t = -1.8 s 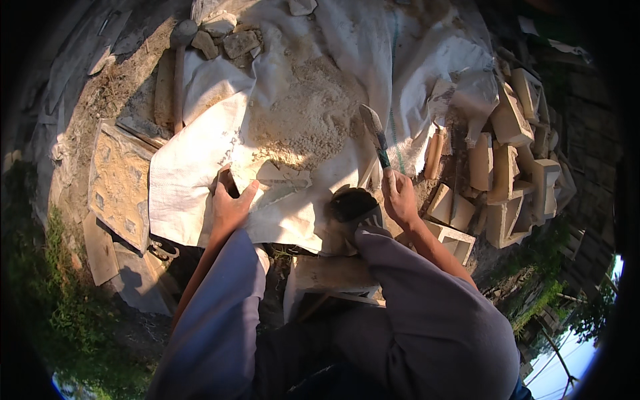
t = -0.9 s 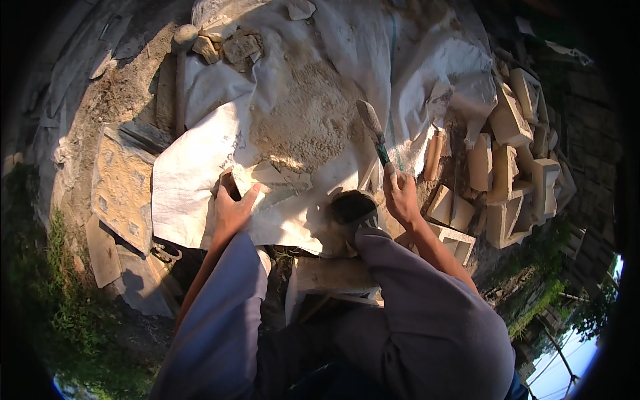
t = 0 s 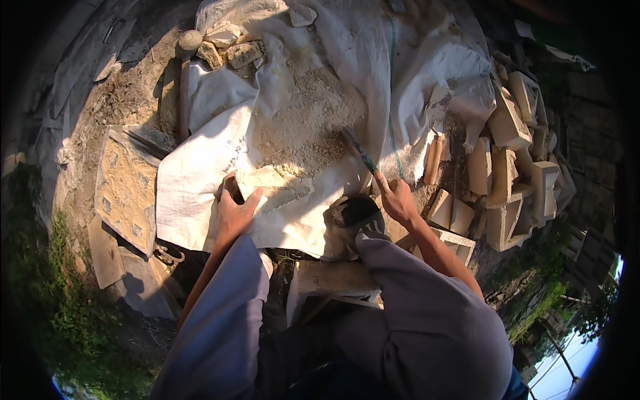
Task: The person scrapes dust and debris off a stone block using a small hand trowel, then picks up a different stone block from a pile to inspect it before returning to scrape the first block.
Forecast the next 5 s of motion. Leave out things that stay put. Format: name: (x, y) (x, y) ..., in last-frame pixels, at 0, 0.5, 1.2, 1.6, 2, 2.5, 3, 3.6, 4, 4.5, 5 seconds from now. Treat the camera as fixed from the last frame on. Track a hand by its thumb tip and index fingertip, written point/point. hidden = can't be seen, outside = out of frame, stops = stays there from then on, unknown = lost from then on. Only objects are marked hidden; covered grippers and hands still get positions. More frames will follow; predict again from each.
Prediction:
small hand trowel with green-wrapped handle: (364, 157) (357, 153) (370, 148) (357, 151) (355, 158) (354, 160) (350, 164) (353, 160) (342, 164) (345, 168) (341, 171)
right hand: (377, 173)/(389, 197) (372, 168)/(387, 194) (378, 167)/(387, 194) (371, 170)/(384, 195) (371, 174)/(385, 197) (372, 175)/(384, 197) (365, 178)/(380, 202) (371, 175)/(385, 200) (362, 179)/(378, 199) (365, 181)/(383, 201) (361, 187)/(378, 203)

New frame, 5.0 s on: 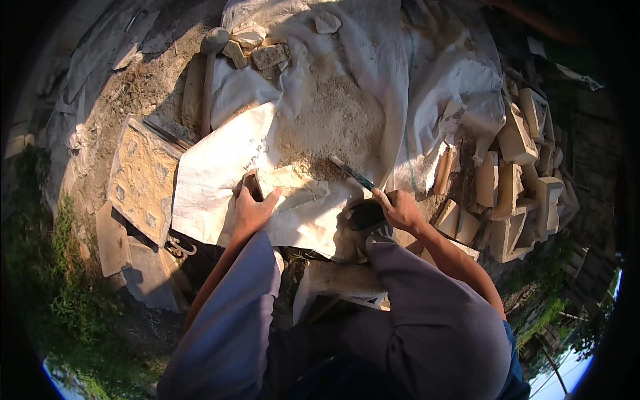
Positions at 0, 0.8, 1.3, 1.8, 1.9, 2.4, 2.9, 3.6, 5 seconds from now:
small hand trowel with green-wrapped handle: (356, 176) (357, 182) (350, 186) (345, 181) (344, 179) (348, 172) (352, 166) (366, 172) (368, 165)
right hand: (374, 192)/(389, 209) (378, 193)/(392, 208) (372, 194)/(391, 211) (370, 188)/(389, 202) (371, 188)/(392, 206) (372, 182)/(387, 201) (374, 181)/(390, 201) (380, 191)/(391, 207) (385, 183)/(393, 196)

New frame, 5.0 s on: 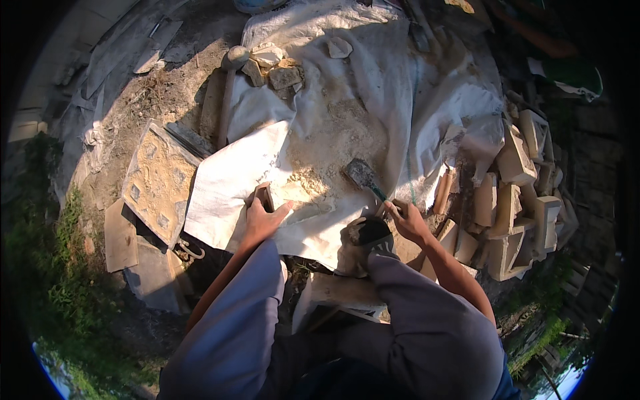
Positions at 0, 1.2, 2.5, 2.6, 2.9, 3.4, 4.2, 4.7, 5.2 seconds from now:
small hand trowel with green-wrapped handle: (371, 185) (365, 162) (356, 184) (357, 183) (369, 180) (370, 174) (353, 168) (354, 180) (352, 177)
pale broken stone block: (269, 197) (284, 136) (266, 130) stops
left hand: (285, 205)/(267, 187) (293, 146)/(277, 110) (294, 196)/(294, 186) (294, 197)/(293, 186) (298, 192)/(296, 176) (314, 185)/(309, 172) (313, 213)/(314, 189) (315, 219)/(322, 195) (314, 218)/(323, 197)
right hand: (387, 202)/(394, 215) (387, 175)/(388, 171) (368, 189)/(386, 193) (369, 189)/(386, 192) (381, 186)/(398, 195) (380, 184)/(386, 186) (365, 180)/(370, 176) (366, 188)/(369, 184) (365, 186)/(370, 185)

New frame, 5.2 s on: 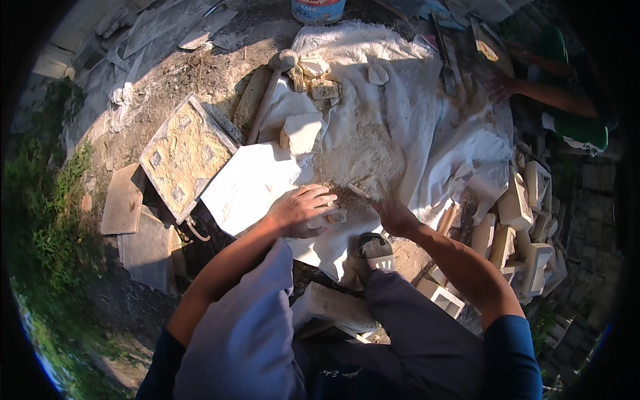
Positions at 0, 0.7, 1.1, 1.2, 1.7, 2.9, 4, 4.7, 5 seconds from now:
small hand trowel with green-wrapped handle: (363, 195) (363, 197) (359, 200) (359, 202) (369, 191) (366, 207) (380, 188) (377, 217) (379, 213)
right hand: (375, 205)/(379, 205) (373, 207)/(377, 210) (369, 208)/(375, 212) (370, 208)/(376, 211) (379, 204)/(383, 206) (373, 214)/(379, 214) (390, 200)/(393, 198) (389, 226)/(388, 227) (389, 223)/(390, 225)

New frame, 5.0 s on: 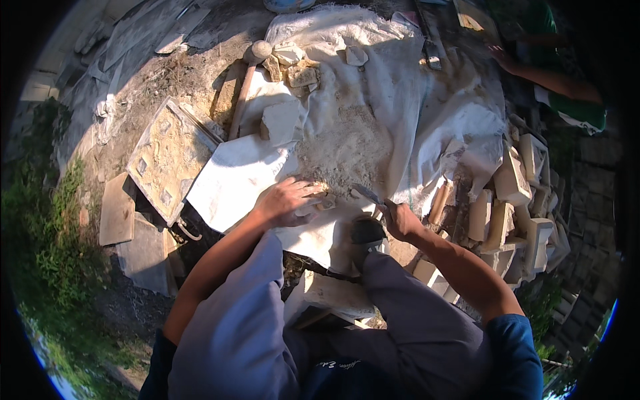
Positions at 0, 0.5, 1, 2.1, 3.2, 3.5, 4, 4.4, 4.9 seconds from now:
small hand trowel with green-wrapped handle: (371, 197) (366, 197) (371, 195) (371, 201) (372, 197) (378, 198) (384, 181) (378, 184) (383, 182)

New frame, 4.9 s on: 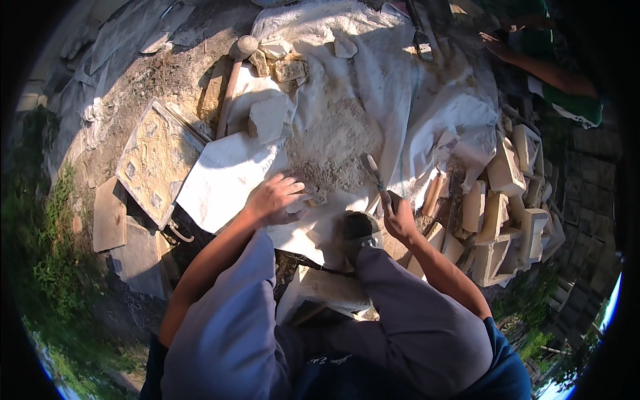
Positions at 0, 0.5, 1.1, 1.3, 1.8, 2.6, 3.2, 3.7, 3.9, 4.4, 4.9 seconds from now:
small hand trowel with green-wrapped handle: (376, 175) (374, 171) (375, 181) (369, 178) (378, 177) (379, 179) (372, 174) (377, 169) (366, 181) stops
right hand: (384, 193)/(385, 205) (382, 193)/(385, 203) (377, 195)/(380, 204) (376, 195)/(380, 209) (383, 195)/(384, 211) (382, 193)/(385, 210) (380, 192)/(381, 206) (380, 190)/(382, 207) (375, 196)/(378, 208) (373, 200)/(377, 212) (374, 199)/(381, 217)

